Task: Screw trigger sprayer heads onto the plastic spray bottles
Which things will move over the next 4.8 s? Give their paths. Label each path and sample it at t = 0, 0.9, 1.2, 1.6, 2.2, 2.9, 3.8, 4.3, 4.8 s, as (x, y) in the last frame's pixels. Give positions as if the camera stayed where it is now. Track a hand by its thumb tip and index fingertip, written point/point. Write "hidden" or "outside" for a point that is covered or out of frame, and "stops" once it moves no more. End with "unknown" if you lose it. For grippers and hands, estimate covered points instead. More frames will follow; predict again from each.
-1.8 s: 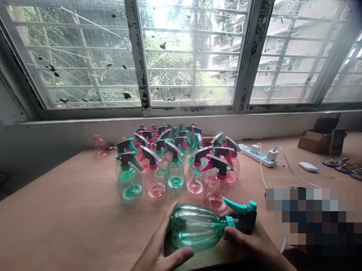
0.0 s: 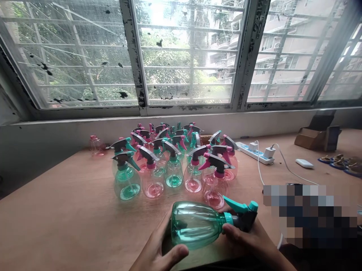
left hand: (187, 243)/(179, 199) (190, 251)/(175, 198) (189, 246)/(180, 201) (191, 248)/(181, 202) (191, 245)/(178, 197) (187, 244)/(172, 199) (192, 252)/(174, 198) (191, 251)/(175, 198) (188, 248)/(174, 199)

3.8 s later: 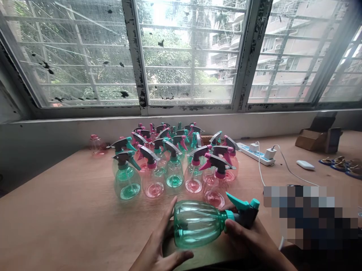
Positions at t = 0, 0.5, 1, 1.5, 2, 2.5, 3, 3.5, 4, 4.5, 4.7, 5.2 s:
green spray bottle with trigger head: (200, 224) (201, 225) (199, 224) (199, 223) (200, 224) (201, 225) (201, 230) (199, 235) (201, 237) (182, 220) (179, 210) (179, 189)
left hand: (192, 252)/(174, 197) (191, 251)/(175, 198) (188, 248)/(175, 199) (186, 244)/(175, 199) (187, 247)/(174, 200) (187, 249)/(175, 201) (180, 248)/(174, 202) (183, 257)/(180, 207) outside/(187, 216) (186, 245)/(170, 205) (184, 232)/(169, 193) (173, 208)/(168, 186)
right hand: (226, 219)/(224, 215) (225, 219)/(223, 215) (225, 220)/(223, 218) (224, 221)/(222, 215) (224, 221)/(222, 213) (225, 219)/(222, 215) (226, 219)/(224, 217) (225, 232)/(221, 223) (221, 219)/(228, 236) (229, 221)/(227, 197) (221, 218)/(216, 202) (216, 217)/(214, 220)

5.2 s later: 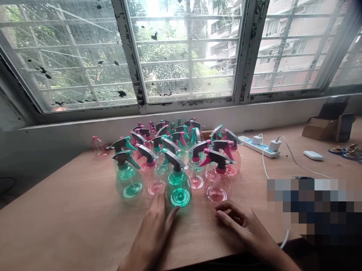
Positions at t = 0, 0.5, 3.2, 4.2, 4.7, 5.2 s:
clear pink plastic bottle: (100, 148) (100, 148) (163, 214) (175, 222) (173, 223) (179, 233)
pink and grey trigger sprayer head: hidden hidden (247, 156) (274, 163) (288, 165) (323, 171)
pink and grey trigger sprayer head: hidden hidden hidden (257, 169) (240, 189) (240, 189)
left hand: (174, 205)/(169, 184) (78, 141)/(60, 134) (169, 210)/(173, 214) (184, 254)/(166, 196) (181, 248)/(168, 198) (184, 261)/(174, 208)
right hand: (218, 213)/(216, 216) (219, 215)/(222, 230) (242, 158)/(240, 155) (277, 170)/(280, 167) unknown

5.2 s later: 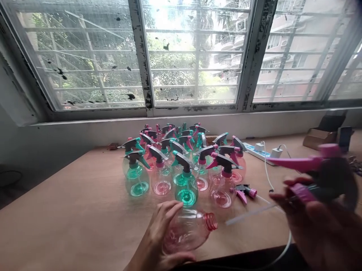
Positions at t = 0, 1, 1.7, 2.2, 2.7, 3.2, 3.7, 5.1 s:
pink and grey trigger sprayer head: (322, 175) (237, 219) (240, 223) (238, 221) (239, 221) (236, 223) (237, 218) (238, 223)
left hand: (193, 256)/(184, 205) (191, 261)/(177, 199) (188, 260)/(170, 194) (190, 261)/(177, 199) (188, 255)/(178, 201) (183, 251)/(176, 200) (184, 251)/(175, 198) (181, 240)/(175, 199)
right hand: (294, 202)/(293, 189) (218, 222)/(221, 220) (217, 228)/(222, 224) (215, 227)/(221, 225) (218, 227)/(223, 225) (217, 232)/(220, 225) (216, 225)/(221, 223) (216, 229)/(220, 223)

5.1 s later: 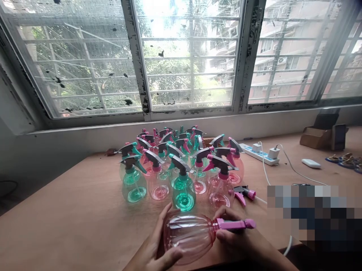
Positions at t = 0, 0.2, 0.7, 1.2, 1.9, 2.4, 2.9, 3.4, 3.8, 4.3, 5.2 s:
left hand: (178, 246)/(172, 204) (185, 264)/(171, 202) (183, 262)/(174, 203) (182, 259)/(175, 205) (173, 240)/(174, 203) (174, 242)/(172, 202) (173, 240)/(168, 201) (176, 247)/(174, 206) (171, 245)/(170, 202) (174, 250)/(172, 203) outside/(174, 206)
right hand: (213, 234)/(218, 227) (213, 229)/(217, 224) (214, 231)/(218, 226) (215, 226)/(219, 225) (213, 237)/(217, 228) (213, 235)/(217, 229) (213, 230)/(217, 229) (213, 237)/(218, 230) (213, 239)/(218, 231) (214, 235)/(219, 229) (215, 229)/(220, 227)

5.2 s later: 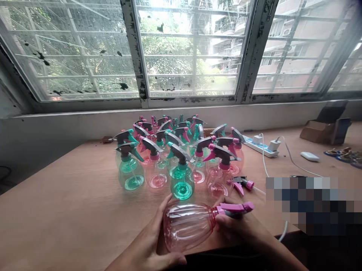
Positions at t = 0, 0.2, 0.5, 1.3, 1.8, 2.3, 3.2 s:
pink and grey trigger sprayer head: (235, 210) (234, 217) (235, 209) (235, 210) (235, 207) (235, 203) (234, 211)
left hand: (183, 258)/(172, 195) (171, 237)/(173, 195) (181, 260)/(171, 195) (181, 258)/(170, 194) (180, 253)/(172, 195) (182, 258)/(171, 194) (181, 260)/(179, 203)
right hand: (213, 218)/(217, 215) (212, 226)/(217, 218) (213, 218)/(217, 218) (214, 218)/(217, 217) (215, 212)/(220, 229) (215, 210)/(220, 229) (213, 220)/(218, 229)

